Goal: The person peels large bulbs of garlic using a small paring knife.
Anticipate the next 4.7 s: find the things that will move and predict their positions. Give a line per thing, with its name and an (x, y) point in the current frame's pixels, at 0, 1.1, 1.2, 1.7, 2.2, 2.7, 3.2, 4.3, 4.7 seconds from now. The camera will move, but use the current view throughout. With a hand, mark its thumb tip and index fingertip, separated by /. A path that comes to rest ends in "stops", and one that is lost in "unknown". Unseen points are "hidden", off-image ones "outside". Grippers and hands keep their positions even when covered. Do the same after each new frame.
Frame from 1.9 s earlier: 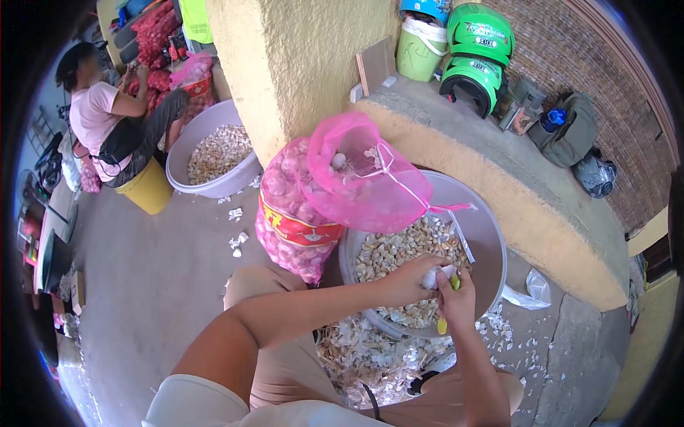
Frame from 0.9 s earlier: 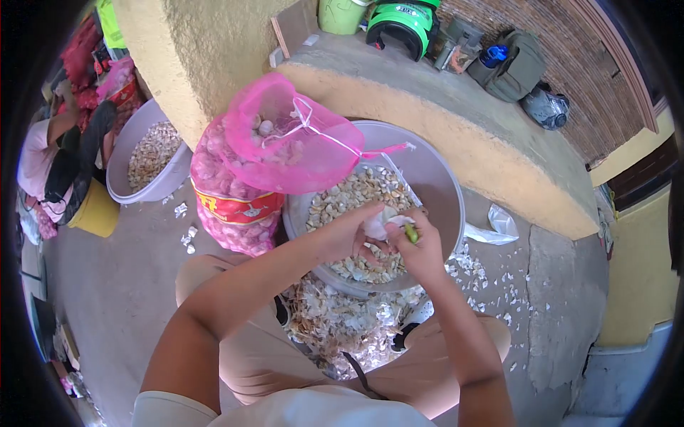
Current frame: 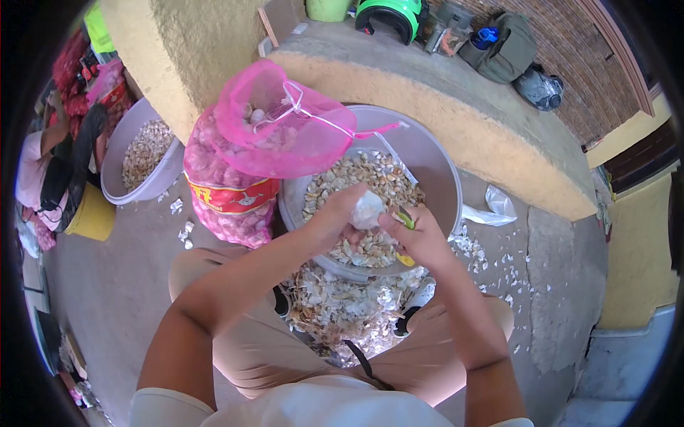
small paring knife with yellow-green handle: (406, 220) (384, 219) (384, 220) (381, 217) (380, 213) (378, 219) (384, 215) (377, 212) (379, 207)
left hand: (361, 182)/(375, 209) (351, 181)/(373, 195) (350, 182)/(371, 192) (348, 189)/(365, 196) (352, 190)/(372, 207) (353, 185)/(374, 195) (354, 191)/(364, 185) (361, 203)/(360, 187) (366, 205)/(363, 187)
right hand: (380, 222)/(382, 234) (382, 231)/(379, 199) (382, 232)/(380, 199) (380, 228)/(377, 202) (379, 222)/(373, 199) (376, 225)/(375, 196) (376, 222)/(379, 204) (371, 218)/(375, 203) (374, 211)/(375, 199)

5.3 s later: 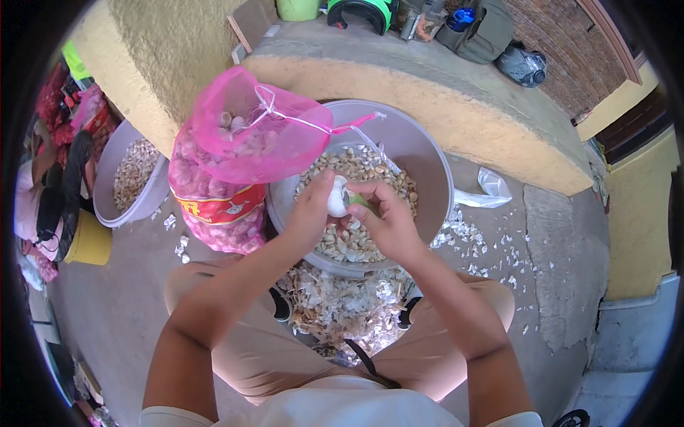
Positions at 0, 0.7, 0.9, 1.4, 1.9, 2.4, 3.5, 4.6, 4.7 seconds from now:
white garlic bulb: (337, 197) (330, 198) (336, 205) (340, 218) (350, 191) (344, 189) (341, 186) stops
small paring knife with yellow-green handle: (357, 200) (360, 203) (358, 212) (363, 218) (370, 190) (363, 189) stops
left hand: (325, 170)/(346, 183) (317, 170)/(343, 196) (327, 176)/(351, 202) (343, 189)/(357, 220) (325, 173)/(350, 192) (339, 170)/(351, 177) (324, 163)/(351, 169) (347, 182)/(346, 168) (348, 179)/(345, 168)
right hand: (351, 211)/(347, 190) (362, 205)/(356, 174) (355, 221)/(349, 185) (362, 229)/(354, 209) (362, 200)/(364, 185) (355, 196)/(360, 181) (365, 196)/(358, 174) (360, 197)/(362, 185) (359, 194)/(362, 182)

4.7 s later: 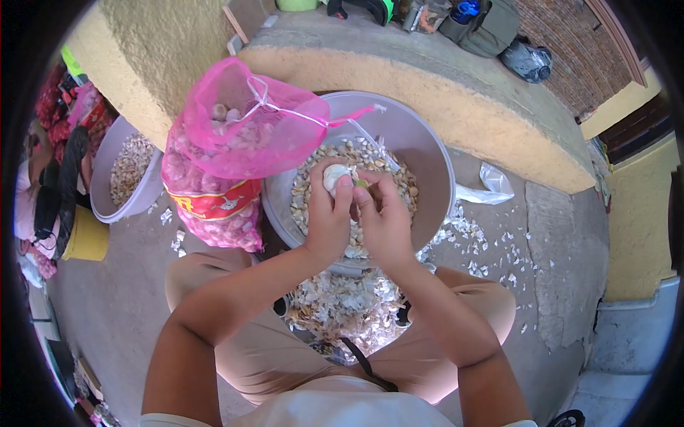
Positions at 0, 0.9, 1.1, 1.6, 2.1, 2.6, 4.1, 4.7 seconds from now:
white garlic bulb: (337, 179) (337, 192) (337, 190) (330, 176) (346, 199) (344, 215) (339, 210) (334, 195)
small paring knife with yellow-green handle: (360, 185) (361, 194) (359, 190) (408, 190) (388, 188) (375, 206) (364, 214) (373, 200)
left hand: (343, 176)/(341, 163) (328, 167)/(346, 187) (325, 165)/(348, 182) (307, 152)/(341, 165) (333, 167)/(360, 192) (343, 180)/(357, 211) (341, 180)/(351, 206) (323, 165)/(345, 178)
right hand: (356, 192)/(358, 179) (354, 200)/(359, 182) (352, 196)/(357, 180) (402, 168)/(393, 168) (384, 190)/(377, 200) (356, 218)/(375, 208) (346, 216)/(346, 193) (352, 213)/(370, 209)

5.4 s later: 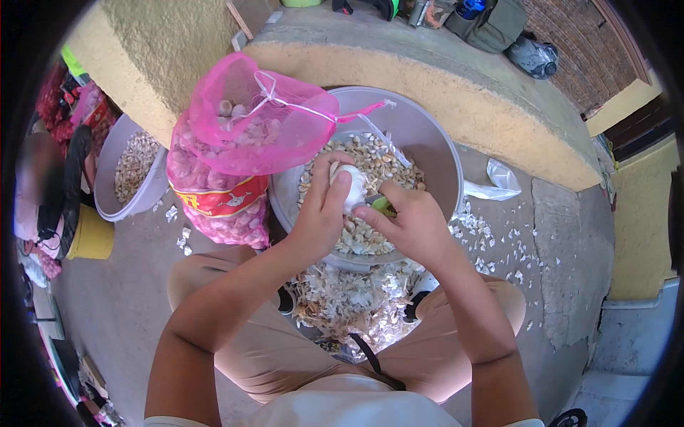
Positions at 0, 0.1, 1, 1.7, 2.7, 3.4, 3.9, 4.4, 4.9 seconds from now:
small paring knife with yellow-green handle: (381, 204) (379, 205) (378, 201) (379, 202) (382, 200) (354, 231) (383, 197) (384, 199) (377, 225)
left hand: (343, 172)/(348, 161) (343, 172)/(350, 163) (323, 166)/(338, 162) (332, 176)/(342, 162) (328, 177)/(339, 157) (316, 164)/(332, 151) (324, 178)/(335, 154) (335, 194)/(340, 161) (335, 191)/(333, 155)
right hand: (357, 215)/(385, 206) (357, 214)/(385, 208) (355, 217)/(370, 207) (360, 208)/(379, 213) (361, 208)/(379, 203) (340, 241)/(367, 236) (360, 211)/(376, 205) (364, 205)/(381, 208) (357, 245)/(376, 234)

